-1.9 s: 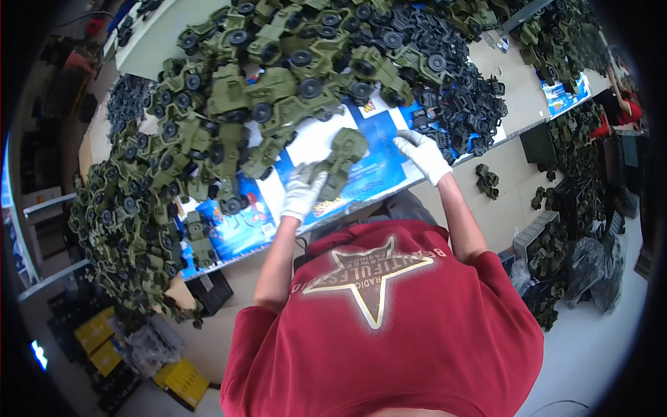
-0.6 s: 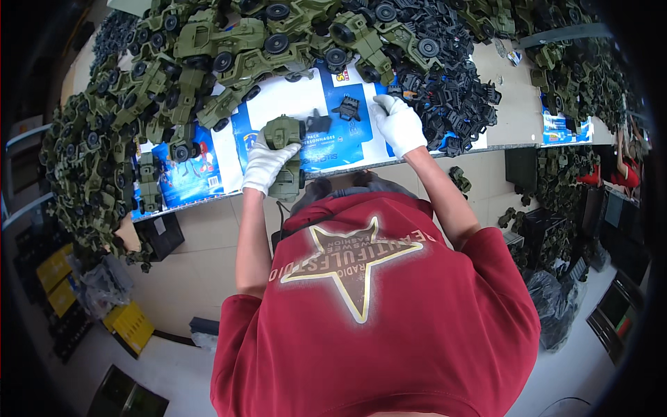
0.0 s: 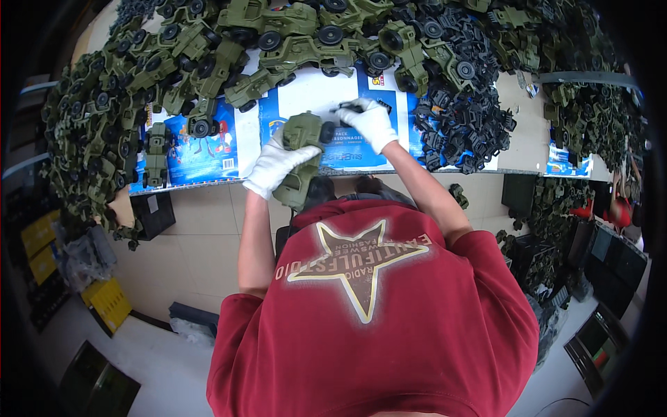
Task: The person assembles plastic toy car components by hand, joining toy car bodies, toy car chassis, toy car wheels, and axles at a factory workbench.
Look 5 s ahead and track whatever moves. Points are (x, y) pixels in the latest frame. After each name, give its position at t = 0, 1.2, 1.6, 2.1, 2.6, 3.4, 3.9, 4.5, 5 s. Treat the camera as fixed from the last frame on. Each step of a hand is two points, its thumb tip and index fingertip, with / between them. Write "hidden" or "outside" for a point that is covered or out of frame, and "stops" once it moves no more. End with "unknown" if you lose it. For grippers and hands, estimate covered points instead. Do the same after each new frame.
green toy car: (298, 158) (347, 165) (347, 161) (354, 160) (355, 161) (365, 158) (370, 167) outside hidden
black plastic grille piece: (327, 131) (378, 106) (385, 111) (391, 107) (387, 105) (368, 101) hidden hidden hidden
black plastic grille piece: (351, 107) hidden hidden hidden hidden hidden hidden (378, 114) (378, 114)
left hand: (315, 148)/(301, 125) (369, 166)/(364, 122) (372, 166)/(366, 119) (374, 159)/(370, 118) (379, 156)/(372, 119) (374, 126)/(364, 91) (358, 120)/(358, 101) (328, 80)/(325, 73) (286, 71)/(276, 39)
right hand: (337, 113)/(342, 103) (396, 115)/(372, 106) (407, 127)/(378, 103) (410, 110)/(382, 98) (408, 113)/(381, 100) (380, 122)/(377, 93) (368, 131)/(375, 105) (544, 12)/(520, 2) (418, 112)/(420, 104)

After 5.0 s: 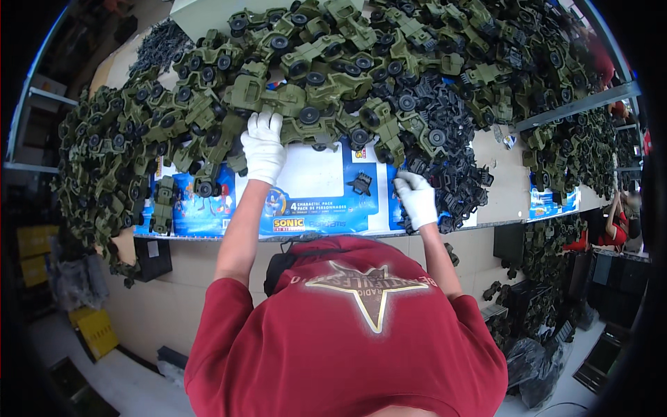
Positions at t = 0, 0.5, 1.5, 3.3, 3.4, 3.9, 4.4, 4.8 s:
green toy car: (297, 128) (303, 205) (337, 230) (404, 73) hidden hidden hidden hidden
green toy car: (265, 96) (265, 96) (265, 96) (265, 96) (265, 96) (267, 105) (307, 195) (307, 198)
black plastic grille piece: hidden hidden hidden hidden hidden hidden (407, 185) (386, 195)
left hand: (283, 143)/(275, 114) (307, 215)/(298, 204) (351, 225)/(349, 188) (309, 153)/(292, 134) (273, 123)/(256, 104) (278, 119)/(290, 85) (324, 194)/(296, 164) (321, 195)/(310, 175)
right hand: (397, 180)/(400, 173) (363, 188)/(366, 174) (384, 188)/(368, 174) (411, 116)/(397, 105) (470, 54)/(451, 44) (392, 156)/(408, 141) (405, 190)/(415, 180) (381, 202)/(386, 191)

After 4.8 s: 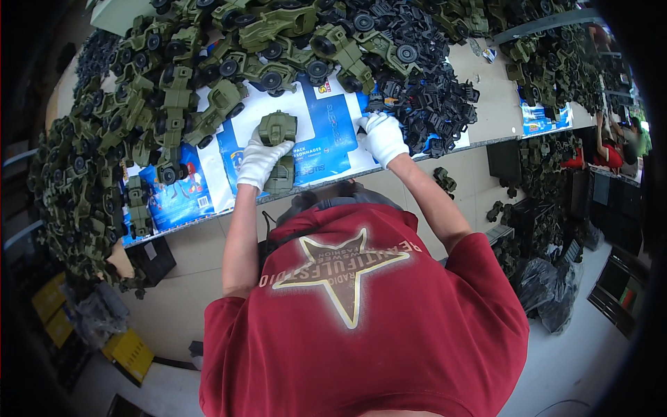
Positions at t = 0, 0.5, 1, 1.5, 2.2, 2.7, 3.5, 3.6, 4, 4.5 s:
green toy car: (277, 151) (293, 169) (306, 173) (313, 176) (332, 175) (331, 189) hidden hidden hidden hidden
green toy car: (343, 57) (343, 57) (343, 57) (343, 57) (343, 57) (343, 57) (343, 57) (345, 55) (300, 119) (274, 136)
black plastic grille piece: (364, 127) (327, 127) (325, 113) (338, 109) (328, 115) (325, 134) hidden hidden hidden hidden
left hand: (291, 143)/(275, 125) (310, 175)/(301, 130) (322, 176)/(324, 136) (332, 165)/(330, 140) (343, 159)/(312, 106) (339, 183)/(317, 121) (344, 44)/(306, 26) (347, 46)/(315, 24) (314, 138)/(324, 116) (287, 165)/(294, 120)
right hand: (359, 136)/(363, 123) (314, 120)/(313, 110) (342, 122)/(317, 104) (358, 112)/(338, 98) (344, 112)/(331, 107) (330, 158)/(331, 126) (414, 31)/(405, 30) (392, 83)/(396, 78) (386, 100)/(383, 95) (344, 109)/(339, 102)

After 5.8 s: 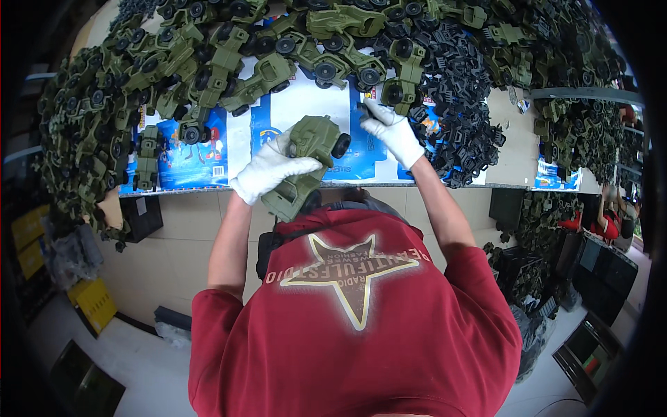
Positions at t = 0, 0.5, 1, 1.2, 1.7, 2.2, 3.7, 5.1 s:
green toy car: (304, 167) (328, 176) (361, 173) (364, 177) (348, 163) hidden hidden hidden
green toy car: (403, 74) (403, 74) (403, 74) (403, 74) (403, 74) (403, 74) (314, 146) hidden
black plastic grille piece: (366, 109) (362, 123) (363, 114) (368, 122) hidden hidden hidden hidden
black plastic grille piece: hidden hidden hidden hidden hidden hidden (358, 137) (356, 123)
left hand: (319, 165)/(314, 126) (345, 171)/(340, 136) (374, 157)/(353, 105) (375, 167)/(358, 110) (345, 136)/(329, 104) (396, 83)/(376, 65) (321, 157)/(312, 115) unknown
right hand: (363, 130)/(360, 107) (379, 129)/(354, 116) (382, 112)/(361, 109) (372, 139)/(369, 114) (358, 175)/(359, 135) (486, 68)/(480, 72) (366, 147)/(353, 125) (371, 130)/(354, 114)

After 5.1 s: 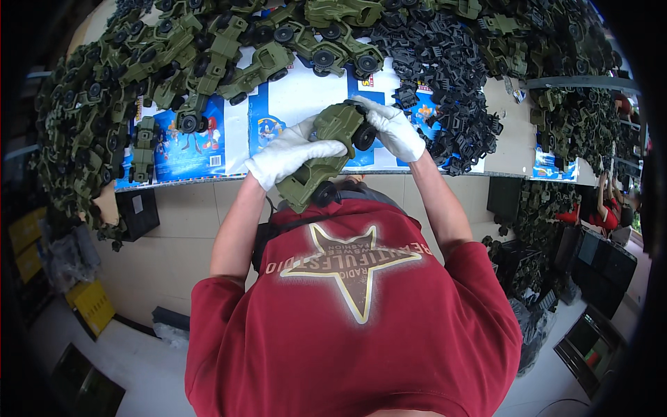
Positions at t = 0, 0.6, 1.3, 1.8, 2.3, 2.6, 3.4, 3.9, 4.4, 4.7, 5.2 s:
green toy car: hidden (338, 156) (314, 160) hidden hidden hidden hidden hidden hidden hidden hidden
green toy car: (343, 11) (343, 11) (343, 11) (343, 11) (341, 10) (317, 115) (310, 125) (332, 145) (347, 137) (346, 144) (344, 135)
black plastic grille piece: (355, 107) (343, 100) (316, 113) hidden hidden hidden hidden hidden hidden hidden hidden
black plastic grille piece: hidden hidden hidden hidden (393, 91) (393, 86) (361, 101) (358, 94) (369, 87) (355, 92) (347, 88)
right hand: (370, 114)/(353, 100) (362, 102)/(346, 97) (317, 145)/(326, 116) (469, 7)/outside (386, 99)/(399, 81) (388, 94)/(399, 75) (364, 115)/(363, 91) (373, 98)/(354, 85) (382, 92)/(362, 83) (368, 96)/(355, 89) (339, 136)/(360, 79)

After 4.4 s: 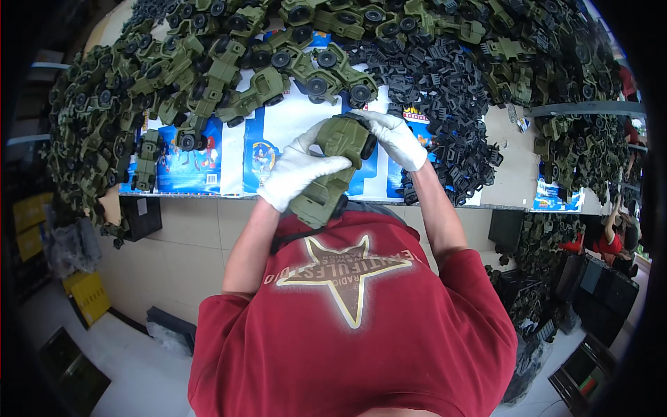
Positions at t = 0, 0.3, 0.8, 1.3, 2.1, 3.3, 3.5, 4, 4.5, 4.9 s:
green toy car: (306, 75) (306, 75) (306, 75) (306, 75) (297, 114) (294, 157) (294, 157) (321, 171) stops
green toy car: (347, 75) (347, 75) (347, 75) (347, 75) (359, 119) (352, 163) stops
black plastic grille piece: (357, 119) (342, 124) (333, 120) hidden hidden hidden hidden hidden hidden hidden
left hand: (347, 164)/(332, 129) (345, 164)/(336, 114) (341, 160)/(325, 113) (308, 114)/(309, 112) (322, 148)/(311, 120) (302, 160)/(294, 136) (301, 155)/(296, 127) (328, 167)/(334, 139) stops
right hand: (369, 125)/(352, 114) (355, 129)/(344, 120) (325, 168)/(347, 112) (587, 74)/(569, 60) (401, 118)/(413, 104) (352, 112)/(352, 90) (353, 112)/(347, 89) (365, 123)/(347, 112) stops

